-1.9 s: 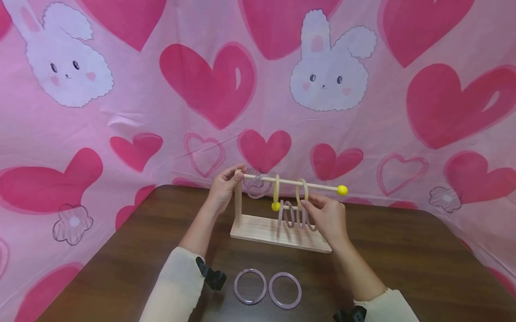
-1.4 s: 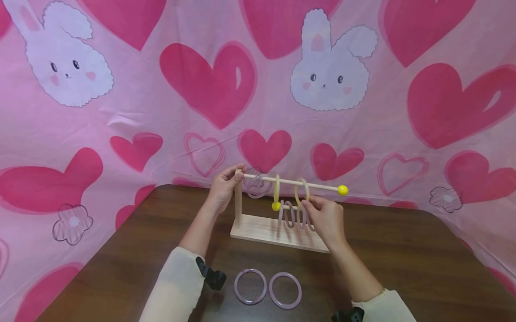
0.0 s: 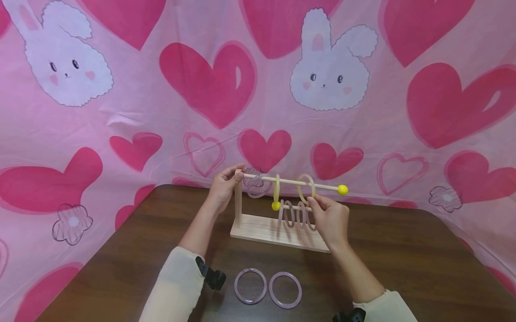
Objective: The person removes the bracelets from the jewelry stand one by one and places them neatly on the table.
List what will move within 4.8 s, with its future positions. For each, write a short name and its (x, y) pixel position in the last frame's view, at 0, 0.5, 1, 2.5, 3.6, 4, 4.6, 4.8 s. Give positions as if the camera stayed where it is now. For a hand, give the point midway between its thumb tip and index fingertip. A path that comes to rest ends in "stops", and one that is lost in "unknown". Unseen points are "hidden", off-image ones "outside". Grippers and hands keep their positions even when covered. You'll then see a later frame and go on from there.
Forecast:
pale yellow bangle: (306, 190) (312, 188) (318, 188) (333, 189) (343, 191) (349, 191) (362, 185) (359, 183)
right hand: (310, 197) (316, 196) (321, 196) (336, 198) (345, 198) (352, 199) (366, 194) (366, 193)

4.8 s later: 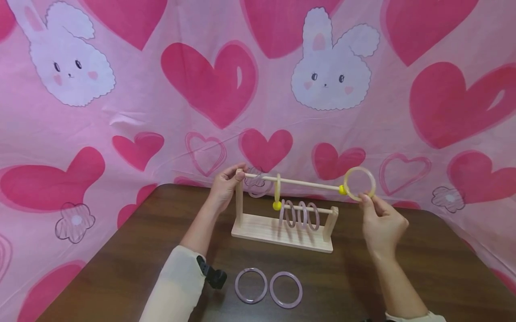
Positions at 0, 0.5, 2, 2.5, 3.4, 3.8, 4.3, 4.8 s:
pale yellow bangle: (360, 183) (350, 186) (327, 215) (324, 232) (322, 265) (324, 277) (326, 288) (323, 290)
right hand: (367, 193) (360, 195) (337, 219) (335, 232) (331, 258) (332, 268) (332, 278) (328, 281)

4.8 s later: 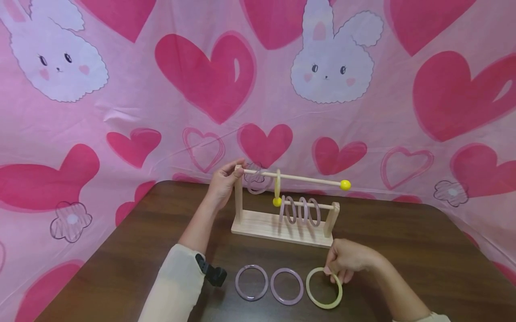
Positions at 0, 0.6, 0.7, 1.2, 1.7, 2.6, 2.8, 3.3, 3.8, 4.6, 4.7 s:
right hand: (329, 278) (328, 278) (328, 279) (327, 277) (328, 277) (331, 269) (327, 263) (313, 236) (303, 216) (279, 194) (278, 193)

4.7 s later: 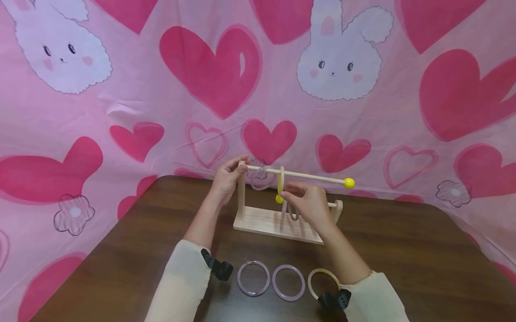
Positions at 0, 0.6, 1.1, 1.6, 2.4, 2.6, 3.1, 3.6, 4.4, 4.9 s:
yellow bangle: (281, 180) (281, 181) (282, 182) (282, 182) (284, 180) (285, 180) (291, 177) (294, 177) (300, 180) (305, 181)
right hand: (282, 190) (276, 189) (278, 190) (280, 189) (284, 187) (285, 187) (292, 185) (296, 186) (302, 189) (307, 190)

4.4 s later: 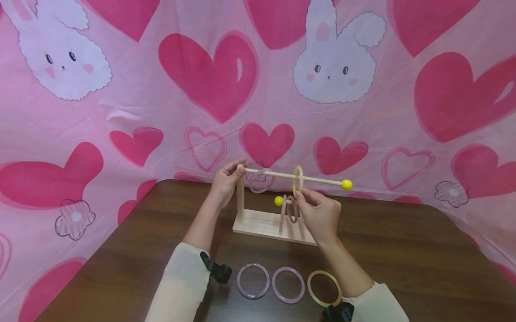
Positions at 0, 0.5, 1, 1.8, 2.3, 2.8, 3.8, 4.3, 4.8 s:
yellow bangle: (298, 182) (302, 183) (306, 184) (311, 185) (315, 186) (321, 186) (332, 188) (338, 188) (344, 188)
right hand: (300, 190) (304, 192) (309, 192) (314, 193) (318, 193) (323, 193) (333, 194) (338, 193) (343, 193)

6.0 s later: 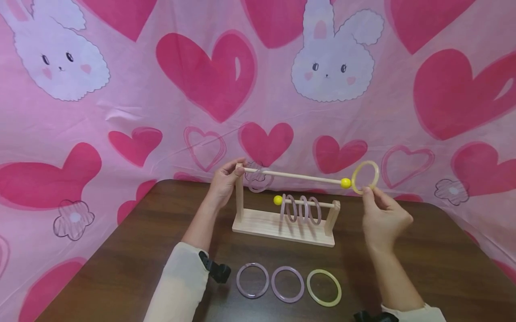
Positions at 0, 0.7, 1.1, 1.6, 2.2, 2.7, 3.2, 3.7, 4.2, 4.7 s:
yellow bangle: (365, 177) (356, 186) (354, 196) (355, 206) (357, 225) (361, 240) (361, 262) (367, 286) (369, 292) (363, 290)
right hand: (372, 186) (368, 192) (369, 201) (370, 211) (369, 227) (372, 239) (372, 258) (375, 277) (376, 283) (371, 283)

